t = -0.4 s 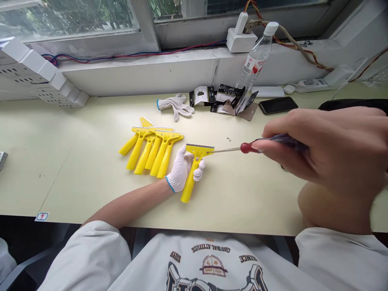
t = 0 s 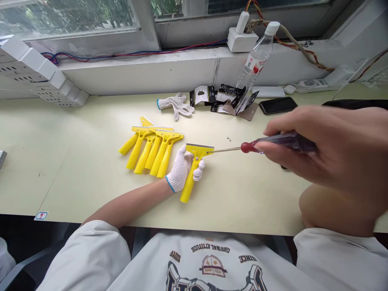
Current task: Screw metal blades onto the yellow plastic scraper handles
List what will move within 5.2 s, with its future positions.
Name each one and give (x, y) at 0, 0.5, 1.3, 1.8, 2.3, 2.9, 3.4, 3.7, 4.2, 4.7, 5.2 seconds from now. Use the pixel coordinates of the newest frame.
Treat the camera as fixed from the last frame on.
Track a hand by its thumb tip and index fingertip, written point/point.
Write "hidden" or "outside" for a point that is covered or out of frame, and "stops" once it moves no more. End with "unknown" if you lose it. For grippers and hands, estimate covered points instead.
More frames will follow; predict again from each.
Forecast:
left hand: (189, 143)/(205, 154) (189, 143)/(205, 154) (186, 144)/(201, 155) (190, 145)/(204, 154) (209, 162)/(211, 163) (207, 163)/(213, 148) (210, 172)/(200, 163) (209, 165)/(205, 157) (209, 164)/(206, 164) (207, 166)/(205, 165) (207, 167)/(206, 167)
right hand: (260, 144)/(274, 146) (252, 147)/(271, 138) (269, 112)/(287, 122) (253, 113)/(260, 117) (240, 128)/(245, 128) (231, 142)/(235, 142) (231, 143)/(236, 145) (213, 146)/(217, 151) (212, 153)/(213, 158) (218, 151)/(212, 157) (209, 156)/(209, 154)

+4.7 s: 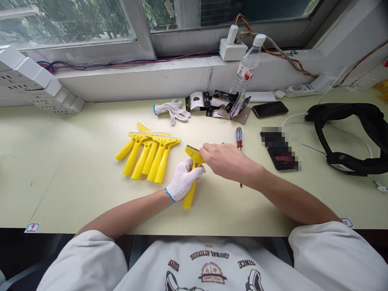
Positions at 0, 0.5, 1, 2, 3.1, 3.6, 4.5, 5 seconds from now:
small metal screw: (222, 143) hidden hidden (222, 145) (199, 149) hidden hidden hidden
left hand: (204, 169)/(201, 169) (204, 171)/(202, 171) (201, 165)/(194, 151) (200, 165)/(200, 151) (201, 164)/(200, 153) (204, 167)/(202, 153) stops
right hand: (214, 155)/(209, 161) (205, 159)/(205, 158) (209, 156)/(209, 152) (224, 146)/(223, 143) (204, 149)/(202, 154) (207, 149)/(204, 150) (207, 151)/(207, 152) (209, 154)/(208, 152)

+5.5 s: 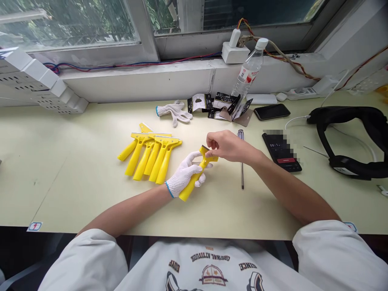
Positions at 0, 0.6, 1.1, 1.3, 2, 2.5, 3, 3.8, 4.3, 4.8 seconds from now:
right hand: (207, 154)/(213, 149) (229, 138)/(231, 128) (258, 96)/(260, 102) (247, 106)/(249, 110) (242, 107)/(246, 113) (244, 106)/(247, 111) (243, 106)/(247, 112) (244, 140)/(253, 119) (274, 116)/(264, 121) (261, 137)/(260, 138)

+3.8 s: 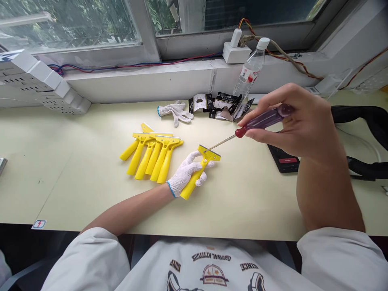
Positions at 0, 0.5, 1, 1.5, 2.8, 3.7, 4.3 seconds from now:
right hand: (245, 139)/(254, 118) (275, 115)/(265, 120) (262, 137)/(262, 137) (251, 142)/(252, 138) (249, 138)/(253, 138) (250, 133)/(250, 136) (253, 138)/(244, 136)

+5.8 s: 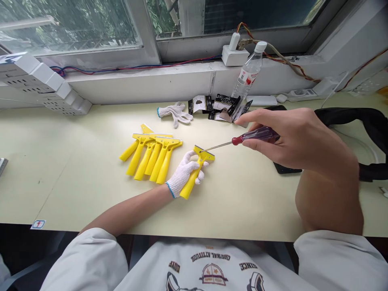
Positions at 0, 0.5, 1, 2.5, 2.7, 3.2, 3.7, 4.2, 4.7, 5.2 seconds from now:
left hand: (201, 166)/(199, 155) (202, 167)/(197, 154) (200, 168)/(197, 147) (200, 172)/(200, 173) (196, 162)/(198, 163) (212, 192)/(216, 191) (214, 196)/(216, 195) (214, 195)/(216, 195) (201, 172)/(200, 172) (197, 176)/(201, 174)
right hand: (245, 139)/(236, 128) (244, 128)/(244, 115) (260, 87)/(253, 90) (203, 181)/(193, 163) (202, 174)/(193, 159) (199, 175)/(190, 164) (201, 174)/(192, 167) (201, 175)/(193, 167) (204, 164)/(199, 164) (218, 148)/(216, 134)

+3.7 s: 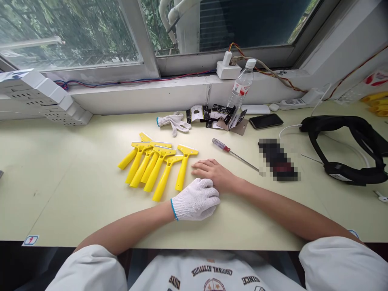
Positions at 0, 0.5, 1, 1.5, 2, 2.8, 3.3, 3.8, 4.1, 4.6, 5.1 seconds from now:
left hand: (214, 204)/(216, 204) (214, 203)/(216, 203) (200, 180)/(200, 179) (197, 183)/(200, 182) (206, 194)/(213, 176) (219, 188)/(214, 185) (219, 188)/(214, 185) (218, 186)/(213, 185) (213, 184)/(211, 180) (207, 177)/(207, 166) (208, 178)/(208, 167)
right hand: (201, 182)/(192, 175) (201, 182)/(192, 175) (203, 172)/(198, 172) (217, 156)/(215, 142) (217, 153)/(212, 149) (251, 139)/(268, 151) (236, 147)/(255, 158) (257, 173)/(228, 173) (239, 157)/(220, 159) (242, 136)/(249, 141) (243, 161)/(248, 162)

